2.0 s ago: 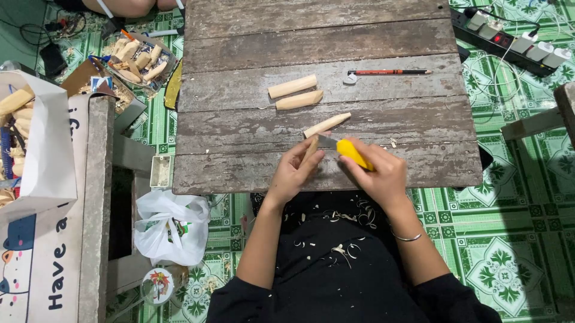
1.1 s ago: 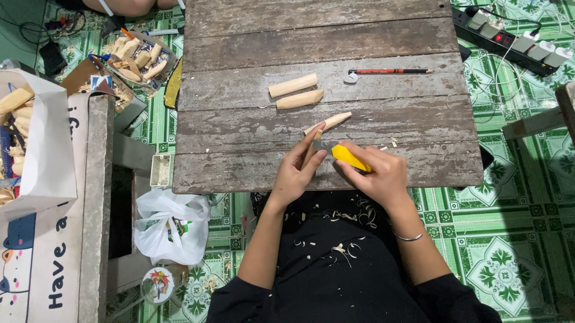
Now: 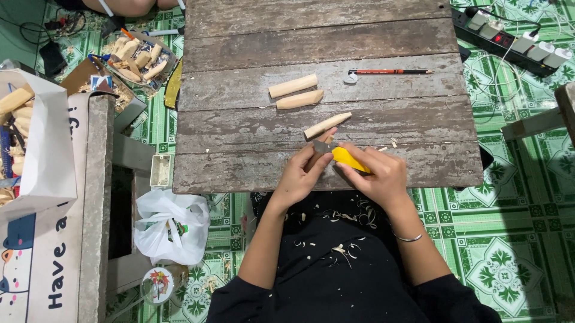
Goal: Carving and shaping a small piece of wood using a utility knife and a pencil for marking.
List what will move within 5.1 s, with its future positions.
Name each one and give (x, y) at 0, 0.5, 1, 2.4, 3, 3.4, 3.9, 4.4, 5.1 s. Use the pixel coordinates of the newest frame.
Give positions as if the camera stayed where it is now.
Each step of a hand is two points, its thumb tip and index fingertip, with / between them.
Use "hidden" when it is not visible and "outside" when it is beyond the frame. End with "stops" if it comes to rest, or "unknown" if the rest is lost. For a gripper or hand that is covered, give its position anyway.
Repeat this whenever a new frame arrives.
left hand: (331, 155)/(337, 138) (332, 157)/(336, 137) (332, 156)/(334, 135) (334, 153)/(335, 130) (333, 151)/(334, 128) (331, 151)/(333, 126) (334, 153)/(335, 135) stops

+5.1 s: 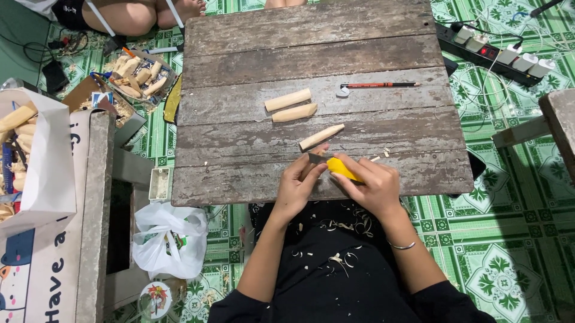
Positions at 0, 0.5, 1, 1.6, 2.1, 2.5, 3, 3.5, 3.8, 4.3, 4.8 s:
yellow utility knife: (347, 170) (346, 170) (347, 171) (366, 170) (383, 168) (399, 167) (350, 175) (345, 175) (343, 174) (340, 172) (338, 168)
thin whittled wood piece: (309, 167) (309, 166) (309, 168) (325, 175) (327, 174) (320, 174) (311, 175) (308, 172) (309, 171) (305, 168) (305, 167)
left hand: (328, 165)/(328, 148) (327, 166)/(326, 146) (327, 166)/(327, 149) (336, 180)/(337, 171) (333, 177)/(335, 170) (330, 175)/(330, 155) (325, 173)/(330, 160) (318, 170)/(328, 158) (326, 171)/(330, 160) (322, 173)/(325, 155) (323, 166)/(326, 153)
right hand: (335, 174)/(337, 157) (335, 174)/(336, 157) (336, 174)/(338, 158) (465, 278)/(459, 271) (418, 205)/(417, 194) (381, 165)/(376, 149) (338, 178)/(341, 159) (334, 177)/(334, 160) (332, 176)/(333, 159) (329, 174)/(331, 157) (329, 170)/(331, 153)

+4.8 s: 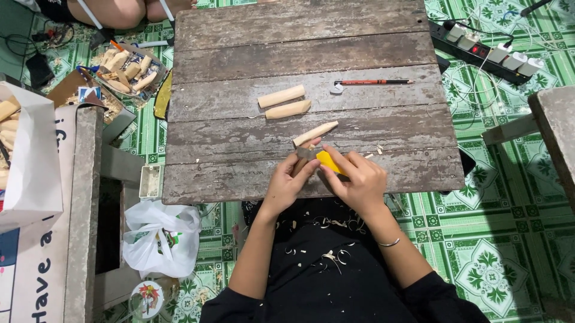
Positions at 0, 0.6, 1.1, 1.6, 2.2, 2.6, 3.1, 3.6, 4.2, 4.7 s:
yellow utility knife: (333, 164) (333, 165) (333, 164) (349, 158) (344, 158) (344, 156) (353, 148) (376, 122) (310, 169) (313, 163)
thin whittled wood piece: (300, 163) (299, 164) (301, 163) (297, 161) (261, 149) (259, 148) (259, 148) (258, 148) (271, 160) (270, 160)
left hand: (318, 163)/(321, 150) (318, 164)/(318, 146) (321, 159)/(321, 142) (306, 157)/(310, 137) (273, 151)/(269, 143) (232, 150)/(200, 120) (258, 151)/(251, 130) (264, 152)/(264, 143) (276, 158)/(286, 141) (277, 159)/(284, 143)
right hand: (324, 166)/(326, 150) (322, 167)/(324, 149) (323, 165)/(326, 148) (338, 155)/(343, 136) (332, 158)/(337, 139) (331, 156)/(339, 136) (343, 149)/(352, 135) (365, 124)/(376, 111) (302, 175)/(301, 157) (305, 165)/(305, 145)

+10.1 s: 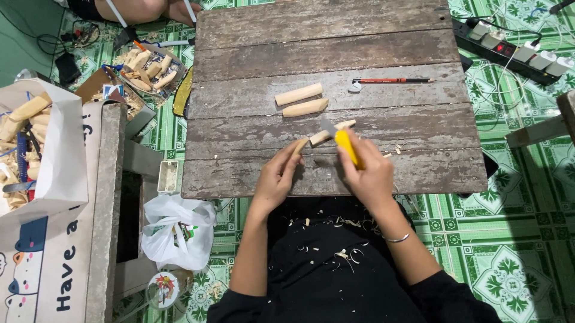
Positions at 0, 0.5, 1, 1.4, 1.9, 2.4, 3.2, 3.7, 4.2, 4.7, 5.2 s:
yellow utility knife: (348, 149) (330, 162) (334, 159) (349, 147) (345, 149) (345, 148) (343, 149) (330, 163) (337, 157) (330, 162) (363, 140)
left hand: (298, 158)/(305, 141) (297, 156)/(304, 137) (296, 157)/(303, 139) (295, 158)/(298, 145) (294, 150)/(291, 144) (293, 152)/(292, 143) (291, 151)/(298, 144) (287, 153)/(298, 139) (292, 154)/(301, 140) stops
right hand: (341, 149)/(344, 132) (321, 169)/(323, 151) (325, 162)/(328, 143) (339, 148)/(345, 130) (335, 150)/(341, 133) (335, 149)/(341, 133) (333, 150)/(339, 133) (323, 168)/(322, 149) (329, 161)/(330, 142) (325, 167)/(323, 150) (353, 141)/(360, 123)

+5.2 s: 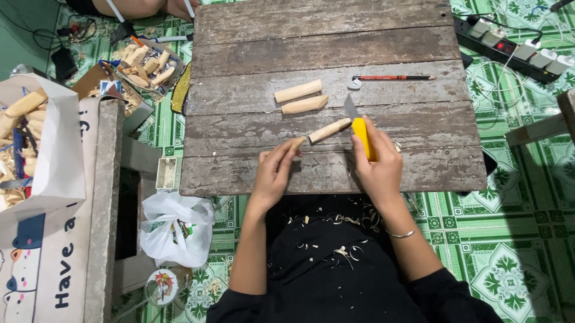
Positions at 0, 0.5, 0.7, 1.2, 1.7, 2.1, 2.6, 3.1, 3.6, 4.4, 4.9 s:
yellow utility knife: (363, 138) (404, 123) (404, 123) (404, 123) (404, 123) (404, 123) (403, 124) (341, 159) stops
thin whittled wood piece: (288, 153) (294, 153) (295, 154) (287, 148) (287, 145) (285, 147) (296, 151) (304, 154) (304, 154) (307, 155) (310, 155)
red and black pencil: (394, 77) (394, 77) (394, 73) (390, 74) (388, 100) (353, 146) (366, 127) stops
tapered wooden dowel: (332, 129) (332, 129) (332, 129) (333, 145) (325, 154) (336, 132) (341, 125) stops
left hand: (290, 154)/(300, 140) (302, 155)/(306, 141) (302, 156)/(305, 143) (296, 152)/(298, 142) (298, 150)/(296, 140) (295, 149)/(295, 141) (297, 145)/(308, 129) (323, 160)/(316, 125) (325, 156)/(319, 126) (323, 161)/(325, 155) (328, 163)/(328, 152)
right hand: (354, 139)/(361, 121) (400, 95)/(420, 83) (405, 74)/(406, 66) (400, 73)/(403, 70) (382, 95)/(382, 96) (337, 138)/(337, 126) (394, 131)/(410, 114) (338, 168)/(337, 149) stops

